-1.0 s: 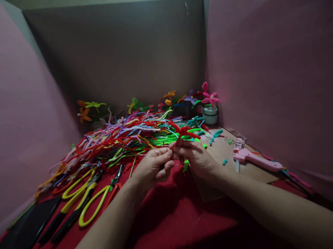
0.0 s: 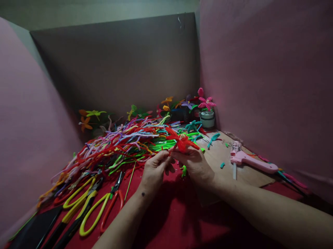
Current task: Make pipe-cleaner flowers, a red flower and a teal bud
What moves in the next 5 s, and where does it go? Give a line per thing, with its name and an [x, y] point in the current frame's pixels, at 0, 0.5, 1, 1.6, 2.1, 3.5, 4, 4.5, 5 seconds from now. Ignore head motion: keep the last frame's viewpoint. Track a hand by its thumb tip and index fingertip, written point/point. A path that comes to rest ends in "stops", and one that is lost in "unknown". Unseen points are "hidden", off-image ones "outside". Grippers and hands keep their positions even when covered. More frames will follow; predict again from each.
red pipe-cleaner flower on a stick: [181, 142] [177, 137] [178, 138] [175, 138] [176, 139] [179, 138] stops
left hand: [175, 157]/[175, 160] [173, 155]/[173, 164] [172, 155]/[172, 164] [171, 157]/[171, 163] [170, 155]/[171, 161] [173, 157]/[173, 166] [171, 158]/[173, 168] [171, 157]/[170, 164] [171, 156]/[169, 163]

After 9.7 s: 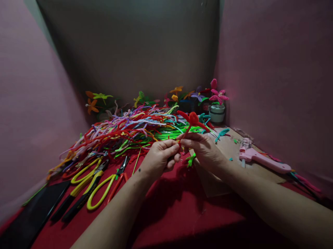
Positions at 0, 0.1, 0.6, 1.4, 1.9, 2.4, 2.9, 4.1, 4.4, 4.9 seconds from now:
red pipe-cleaner flower on a stick: [192, 121] [193, 122] [192, 124] [195, 127] [190, 124] [192, 125] [192, 123] [196, 127] [194, 126] [193, 125]
right hand: [182, 141]/[179, 140] [182, 141]/[180, 142] [181, 144]/[176, 143] [181, 142]/[177, 146] [181, 144]/[176, 142] [181, 145]/[180, 143] [180, 143]/[176, 143] [179, 144]/[178, 149] [179, 145]/[175, 144] [182, 146]/[179, 144]

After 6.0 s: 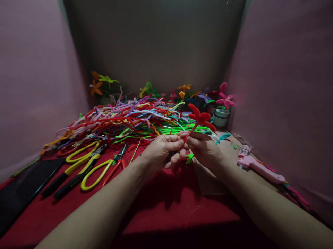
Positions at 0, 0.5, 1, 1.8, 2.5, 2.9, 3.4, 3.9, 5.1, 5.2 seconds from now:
left hand: [187, 141]/[187, 148] [181, 141]/[183, 147] [184, 142]/[184, 148] [185, 141]/[184, 147] [185, 140]/[183, 147] [182, 142]/[180, 143] [180, 141]/[180, 146] [184, 140]/[181, 145] stops

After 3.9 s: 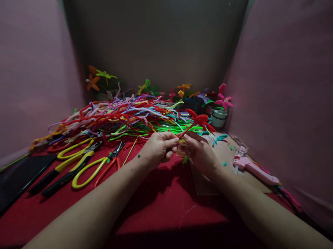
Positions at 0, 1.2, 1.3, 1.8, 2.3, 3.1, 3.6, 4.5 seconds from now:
red pipe-cleaner flower on a stick: [199, 120] [196, 118] [197, 118] [200, 123] [199, 122] [206, 122] [202, 118] [206, 120]
left hand: [182, 139]/[178, 144] [180, 138]/[179, 144] [181, 138]/[180, 144] [176, 140]/[180, 144] [180, 142]/[180, 147] [183, 141]/[183, 150] [180, 140]/[180, 144] [184, 138]/[183, 148]

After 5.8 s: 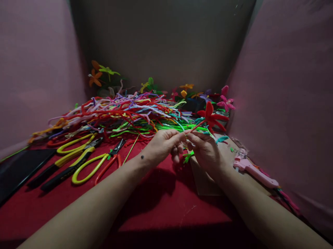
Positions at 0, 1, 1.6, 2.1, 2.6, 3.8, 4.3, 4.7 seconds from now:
red pipe-cleaner flower on a stick: [209, 117] [211, 116] [207, 118] [205, 114] [209, 114] [259, 104] [215, 114] [198, 114]
bright green pipe-cleaner leaf: [188, 156] [188, 156] [188, 156] [188, 156] [188, 156] [197, 130] [183, 121] [184, 121]
left hand: [189, 138]/[185, 146] [185, 137]/[185, 146] [185, 138]/[184, 144] [185, 137]/[182, 142] [187, 138]/[185, 144] [192, 139]/[188, 144] [193, 135]/[191, 132] [202, 139]/[200, 139]
right hand: [188, 135]/[186, 136] [188, 136]/[181, 134] [188, 134]/[183, 136] [189, 135]/[186, 137] [190, 134]/[185, 137] [233, 115]/[229, 117] [199, 133]/[196, 136] [195, 135]/[192, 138]

